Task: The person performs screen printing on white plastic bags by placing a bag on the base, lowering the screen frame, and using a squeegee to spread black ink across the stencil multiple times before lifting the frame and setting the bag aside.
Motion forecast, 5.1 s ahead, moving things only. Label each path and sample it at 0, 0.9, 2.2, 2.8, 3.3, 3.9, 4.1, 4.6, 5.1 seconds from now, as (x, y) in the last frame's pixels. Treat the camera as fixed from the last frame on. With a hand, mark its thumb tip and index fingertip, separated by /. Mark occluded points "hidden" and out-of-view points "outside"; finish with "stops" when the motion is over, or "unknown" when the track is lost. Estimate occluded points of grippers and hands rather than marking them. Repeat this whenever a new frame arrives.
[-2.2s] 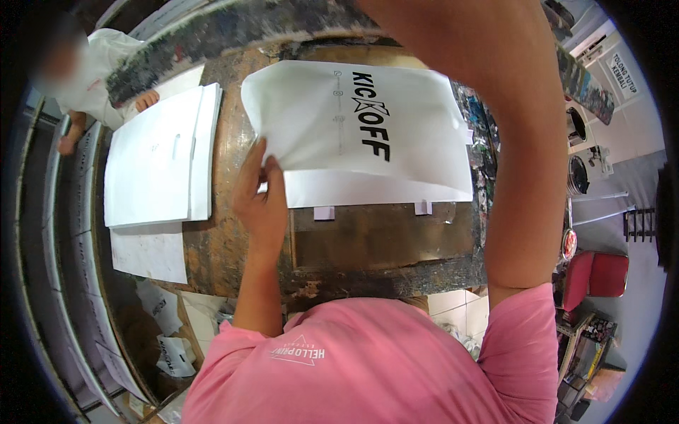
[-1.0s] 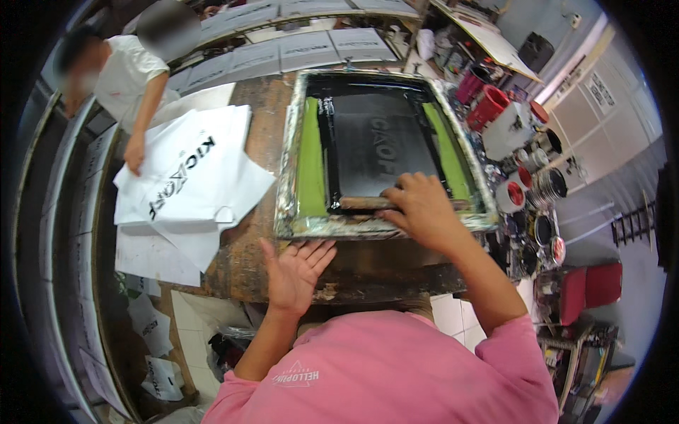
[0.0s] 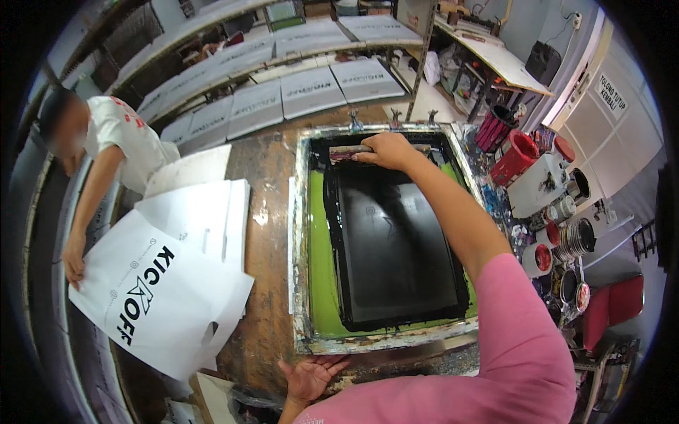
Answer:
screen printing frame: (390, 235) (409, 238) (401, 156) (392, 161) (388, 245) (391, 237) (391, 237) (391, 237) (398, 264)
wooden squeegee: (380, 154) (422, 306) (464, 113) (462, 138) (429, 304) (394, 236) (381, 174) (389, 197) (429, 304)
white plastic bag: hidden hidden (362, 239) (218, 261) (205, 271) stops
left hand: (270, 361)/(326, 345) (246, 353)/(312, 334) (251, 284)/(240, 265) (146, 279)/(133, 266) (275, 353)/(325, 325) (284, 352)/(328, 343) (280, 359)/(328, 344) (270, 354)/(321, 342) (244, 363)/(311, 338)
right hand: (354, 159)/(369, 151) (387, 322)/(404, 298) (401, 115)/(430, 114) (410, 138)/(441, 119) (405, 320)/(416, 296) (375, 250)/(379, 232) (358, 183)/(370, 172) (363, 207)/(376, 194) (401, 316)/(421, 297)

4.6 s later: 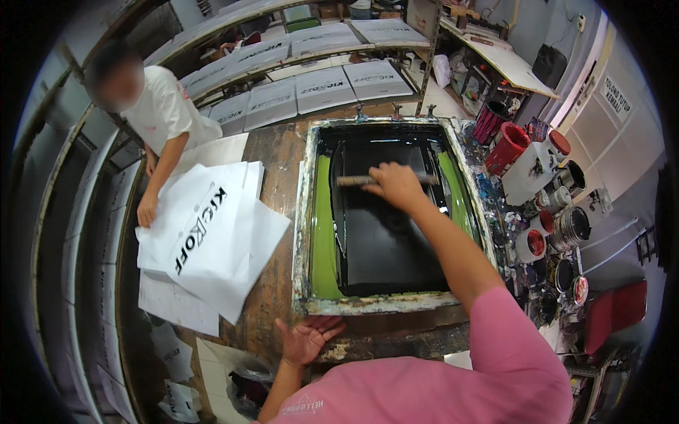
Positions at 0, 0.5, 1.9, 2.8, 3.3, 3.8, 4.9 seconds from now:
screen printing frame: (390, 212) (384, 219) (374, 142) (384, 148) (389, 213) (390, 218) (396, 217)
wooden squeegee: (388, 180) (413, 260) (401, 95) (413, 117) (399, 291) (384, 184) (410, 278)
white plastic bag: hidden hidden (390, 210) (208, 236) stops
left hand: (270, 320)/(319, 310) (244, 317)/(308, 293) (329, 230)/(323, 215) (190, 229)/(172, 211) (280, 300)/(323, 299) (280, 319)/(324, 318) (260, 311)/(311, 308)
right hand: (365, 189)/(377, 177) (388, 270)/(405, 253) (374, 99)/(406, 89) (380, 115)/(412, 96) (379, 302)/(388, 286) (367, 195)/(373, 182) (382, 286)/(398, 269)

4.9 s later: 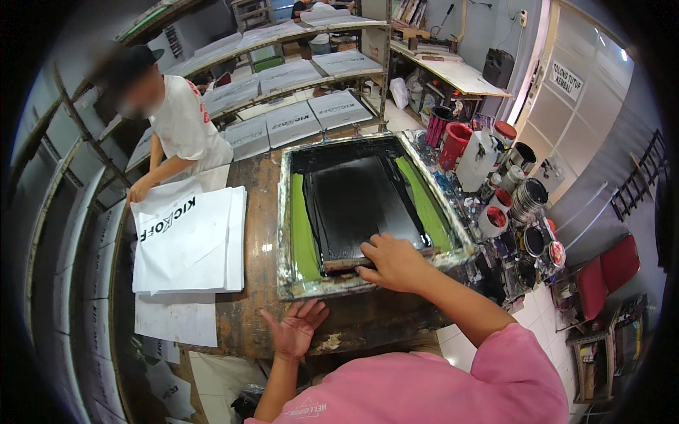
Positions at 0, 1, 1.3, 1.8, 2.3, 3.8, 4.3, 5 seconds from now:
screen printing frame: (363, 212) (344, 131) (342, 135) (338, 144) (339, 150) (357, 213) (357, 213) (357, 167)
wooden squeegee: (382, 259) (354, 96) (356, 103) (357, 109) (359, 121) (346, 164) (379, 262) (366, 129)
white plastic bag: hidden (359, 214) (348, 201) (268, 260) (218, 264) (198, 232) stops
left hand: (254, 311)/(300, 301) (328, 250)/(309, 235) (284, 236)/(280, 224) (174, 268)/(172, 260) (162, 243)/(145, 231) (266, 323)/(305, 309) (265, 311)/(305, 302) (339, 286)/(306, 266)
right hand: (359, 269)/(370, 253) (331, 98)/(354, 97) (333, 102)/(356, 99) (341, 115)/(359, 107) (340, 126)/(357, 106) (328, 173)/(338, 166) (358, 272)/(370, 257) (335, 137)/(358, 131)

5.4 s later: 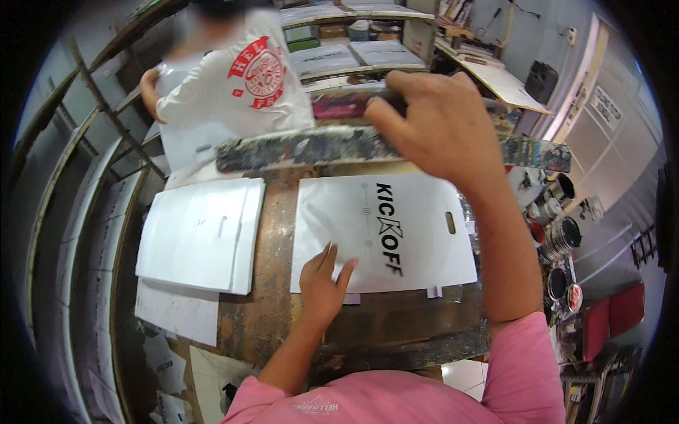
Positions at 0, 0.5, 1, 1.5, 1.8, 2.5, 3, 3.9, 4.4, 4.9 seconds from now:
screen printing frame: (382, 146) (379, 142) (384, 154) (383, 227) (384, 228) (384, 228) (384, 228) (382, 169) (376, 119) (372, 130)
wooden squeegee: (403, 106) (403, 101) (409, 120) (396, 301) (393, 287) (374, 164) (389, 271) (400, 131) (391, 86) (386, 91)
white plastic bag: (382, 233) (315, 249) (223, 232) (217, 234) (217, 234) (217, 234) (217, 234) (217, 234) hidden hidden
white plastic bag: hidden (377, 241) (377, 241) (377, 241) (377, 241) (377, 241) (377, 241) (377, 241) (381, 218) (287, 252)
left hand: (353, 268)/(330, 248) (223, 263)/(212, 244) (216, 241)/(202, 218) (280, 312)/(321, 311) (283, 321)/(317, 325) (273, 333)/(315, 327) (272, 326)/(315, 319) (360, 309)/(323, 279) (333, 252)/(323, 237) (196, 264)/(188, 252)
right hand: (377, 107)/(406, 107) (385, 101)/(408, 99) (382, 127)/(403, 94) (377, 313)/(385, 296) (375, 300)/(379, 281) (353, 170)/(366, 164) (364, 284)/(376, 266) (365, 131)/(400, 127) (357, 70)/(396, 88) (369, 88)/(397, 88)

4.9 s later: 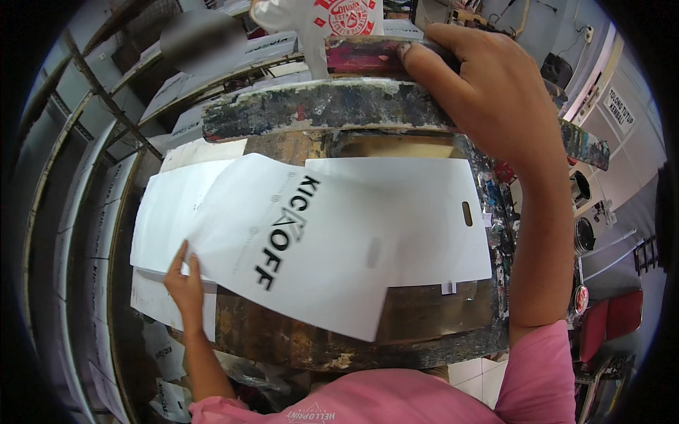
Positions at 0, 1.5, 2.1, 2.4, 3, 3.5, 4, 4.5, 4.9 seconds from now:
screen printing frame: (398, 108) (398, 222) (398, 222) (398, 222) (421, 221) (438, 172) (415, 116) (403, 124) (402, 132)
wooden squeegee: (430, 61) (401, 255) (389, 138) (394, 173) (425, 272) (456, 136) (445, 75) (438, 81) (440, 97)
white plastic bag: (292, 242) (262, 128) (262, 128) (262, 128) (262, 128) (262, 128) hidden hidden hidden
white plastic bag: (419, 217) (419, 217) (419, 217) (419, 217) (419, 217) (419, 217) (412, 221) (314, 242) (238, 226)
left hand: (191, 255)/(183, 241) (278, 319)/(304, 320) (265, 331)/(308, 320) (265, 324)/(308, 320) (240, 319)/(295, 302) (356, 298)/(322, 269) (341, 248)/(327, 231) (216, 262)/(206, 247) (157, 232)/(143, 217)
right hand: (414, 54)/(439, 59) (382, 270)/(385, 249) (368, 143)/(379, 137) (370, 179)/(384, 171) (387, 282)/(407, 262) (400, 142)/(431, 130) (407, 71)/(435, 74) (415, 77)/(439, 71) (415, 101)/(443, 95)

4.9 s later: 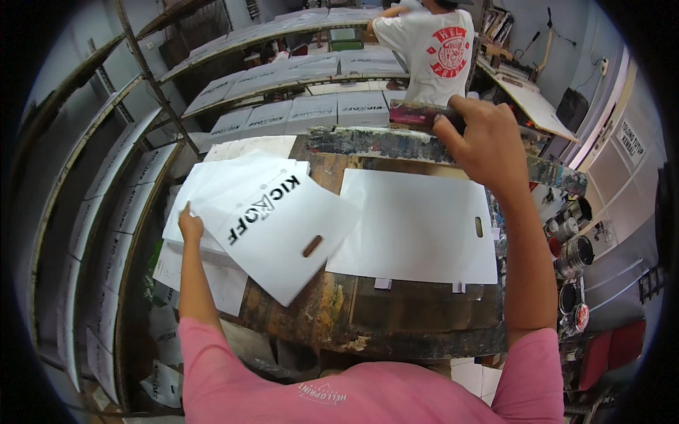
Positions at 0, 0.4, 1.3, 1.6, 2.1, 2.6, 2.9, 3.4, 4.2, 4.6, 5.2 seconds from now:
screen printing frame: (430, 146) (429, 202) (417, 223) (417, 223) (417, 223) (443, 188) (449, 173) (443, 152) (440, 147) (445, 150) (423, 221)
wooden squeegee: (456, 120) (444, 225) (414, 181) (414, 163) (424, 275) (462, 194) (466, 145) (467, 114) (464, 120) (465, 129) (430, 284)
white plastic bag: (274, 220) (251, 202) (251, 202) (251, 202) (251, 202) (251, 202) (251, 202) hidden hidden hidden hidden
white plastic bag: (416, 226) (416, 226) (416, 226) (416, 226) (416, 226) (416, 226) (416, 226) (416, 226) (350, 217) (261, 213) (241, 204)
left hand: (196, 213)/(185, 197) (313, 276)/(348, 247) (303, 309)/(344, 317) (288, 307)/(341, 305) (294, 296)/(344, 297) (355, 273)/(355, 237) (381, 290)/(348, 259) (384, 289)/(350, 260) (261, 221)/(258, 204) (194, 210)/(190, 197) (309, 285)/(347, 288)
right hand: (440, 121)/(459, 119) (424, 234)/(441, 192) (396, 187)/(405, 179) (394, 165)/(406, 160) (400, 278)/(414, 266) (423, 197)/(443, 189) (427, 140)/(450, 138) (432, 106)/(452, 112) (441, 116)/(461, 118) (442, 125)/(463, 128) (412, 292)/(421, 280)

